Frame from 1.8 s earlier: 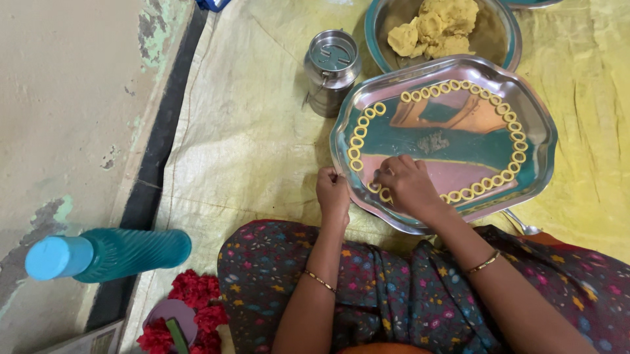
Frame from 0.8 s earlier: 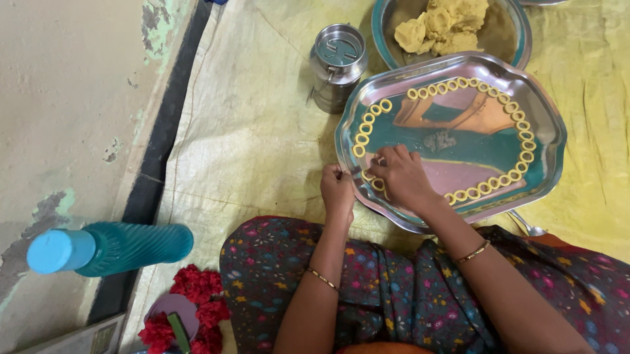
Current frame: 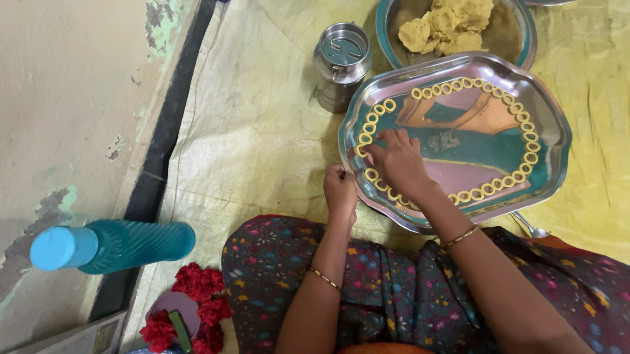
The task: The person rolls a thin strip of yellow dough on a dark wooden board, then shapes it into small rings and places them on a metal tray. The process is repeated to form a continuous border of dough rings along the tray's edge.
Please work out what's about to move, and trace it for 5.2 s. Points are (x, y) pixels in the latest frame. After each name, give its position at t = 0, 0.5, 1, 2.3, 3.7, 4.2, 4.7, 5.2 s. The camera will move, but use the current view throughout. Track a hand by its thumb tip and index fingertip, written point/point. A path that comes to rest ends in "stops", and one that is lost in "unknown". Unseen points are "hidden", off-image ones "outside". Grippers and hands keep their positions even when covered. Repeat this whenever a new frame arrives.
small yellow dough ring: (361, 150) (361, 150) (361, 150) (361, 150) (373, 163) stops
right hand: (371, 161)/(366, 151) (389, 176)/(385, 173) (396, 185)/(387, 177) (386, 173)/(378, 164) (387, 180)/(376, 165) (375, 153)/(370, 140) (380, 160)/(371, 151) (388, 141)/(376, 128)

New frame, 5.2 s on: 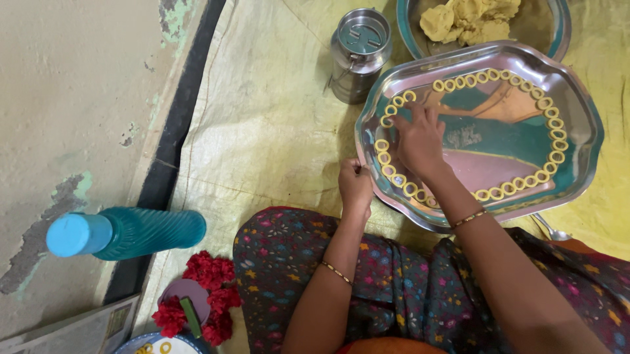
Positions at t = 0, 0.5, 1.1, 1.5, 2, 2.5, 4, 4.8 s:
small yellow dough ring: (387, 121) (380, 132) stops
small yellow dough ring: (409, 96) (409, 96) (409, 96) (409, 96) (409, 96) (409, 96) (409, 97) (396, 101)
right hand: (402, 136)/(391, 122) (391, 144)/(383, 134) (404, 126)/(391, 113) (406, 123)/(392, 112) (401, 126)/(388, 121) (411, 118)/(399, 109) (420, 114)/(411, 98) (409, 114)/(397, 106)

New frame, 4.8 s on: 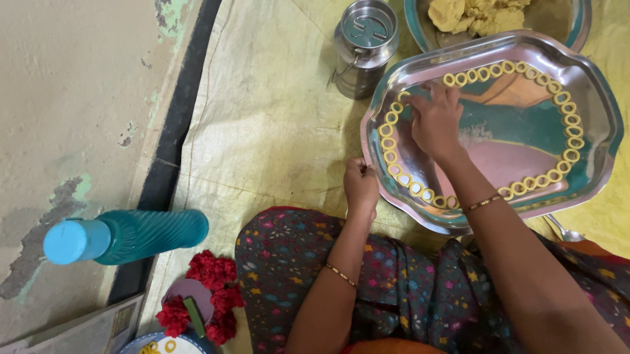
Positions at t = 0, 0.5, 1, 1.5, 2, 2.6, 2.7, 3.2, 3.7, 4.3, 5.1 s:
right hand: (417, 111)/(405, 103) (400, 136)/(386, 130) (405, 132)/(394, 123) (397, 137)/(392, 133) (401, 137)/(395, 134) (412, 122)/(398, 117) (409, 123)/(397, 121) (416, 118)/(402, 112) (418, 119)/(402, 109) (418, 116)/(404, 107) (435, 118)/(426, 112)

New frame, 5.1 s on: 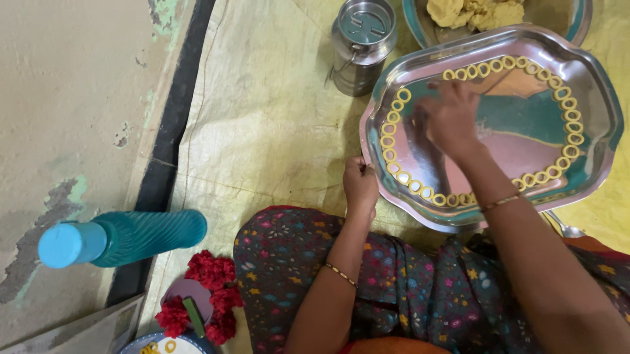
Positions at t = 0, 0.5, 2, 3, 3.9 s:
steel tray: (491, 128) (486, 136) (629, 163) (589, 150) (624, 162)
thin yellow dough strip: hidden hidden (470, 160) (470, 160) (458, 180)
left hand: (371, 165)/(369, 162) (376, 173)/(375, 171) (419, 178)/(418, 173) (421, 182)/(420, 174) (431, 162)/(428, 150)
right hand: (432, 111)/(423, 105) (523, 209)/(578, 205) outside outside (473, 181)/(472, 167)

